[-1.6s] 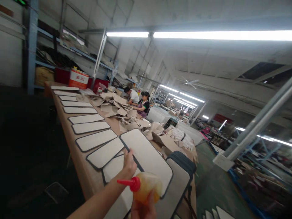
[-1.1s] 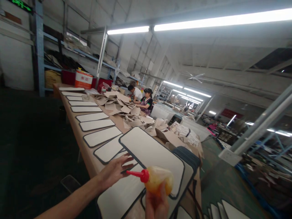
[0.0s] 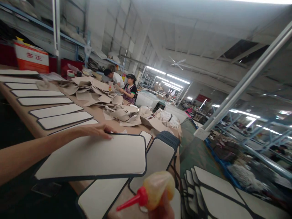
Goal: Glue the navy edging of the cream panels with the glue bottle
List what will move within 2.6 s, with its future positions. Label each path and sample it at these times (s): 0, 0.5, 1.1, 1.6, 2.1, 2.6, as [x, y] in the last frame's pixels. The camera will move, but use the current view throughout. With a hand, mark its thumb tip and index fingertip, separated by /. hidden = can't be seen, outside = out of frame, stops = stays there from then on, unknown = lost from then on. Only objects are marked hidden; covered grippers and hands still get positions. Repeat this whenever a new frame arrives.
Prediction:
glue bottle with red nozzle: [156, 190] [185, 166] [188, 175] [190, 178] [191, 182] [190, 189]
cream panel with navy edging: [96, 157] [93, 166] [88, 179] [88, 179] [85, 181] [82, 182]
right hand: [166, 188]/[158, 179] [193, 167]/[191, 157] [198, 177]/[194, 163] [198, 180]/[196, 166] [200, 185]/[199, 168] [200, 195]/[197, 171]

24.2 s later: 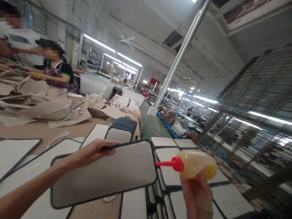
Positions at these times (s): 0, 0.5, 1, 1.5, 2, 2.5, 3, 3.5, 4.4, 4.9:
glue bottle with red nozzle: [194, 165] [190, 167] [187, 191] [184, 189] [183, 190] [178, 181] [176, 176] [174, 177] [176, 184] [169, 176]
cream panel with navy edging: [106, 173] outside outside outside outside outside outside outside outside outside
left hand: [116, 151]/[123, 145] [88, 201]/[106, 190] outside/[91, 203] outside outside/[94, 213] outside/[91, 202] [62, 207]/[94, 189] [71, 190]/[95, 177] [71, 179]/[93, 168] [65, 172]/[84, 162]
right hand: [203, 165]/[199, 156] [198, 166]/[186, 146] [206, 184]/[177, 156] [199, 181]/[177, 156] [196, 188]/[180, 162] [187, 183]/[177, 159] [181, 178]/[180, 159] [178, 177]/[177, 162] [181, 181]/[178, 166] unknown

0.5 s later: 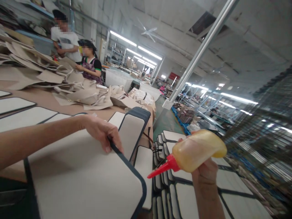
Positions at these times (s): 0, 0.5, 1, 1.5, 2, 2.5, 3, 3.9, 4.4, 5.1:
glue bottle with red nozzle: [196, 151] [186, 162] [184, 164] [185, 166] [181, 160] [182, 160] [180, 162] [180, 167] [175, 160] [169, 152]
cream panel with navy edging: [84, 179] [69, 203] [68, 201] [64, 198] [63, 191] [69, 184] [74, 179] [72, 171] [66, 163] [74, 156]
left hand: [108, 153]/[121, 151] [94, 164]/[110, 154] [97, 174]/[115, 171] [90, 166]/[111, 164] [89, 159]/[110, 157] [93, 151]/[112, 150] [98, 145]/[113, 144] [98, 139]/[112, 138] [94, 135]/[106, 133] [94, 127]/[104, 124]
right hand: [204, 149]/[196, 134] [205, 155]/[182, 136] [201, 157]/[183, 137] [198, 165]/[185, 144] [189, 162]/[184, 143] [186, 161]/[188, 147] [183, 162]/[185, 150] [186, 165]/[184, 153] unknown

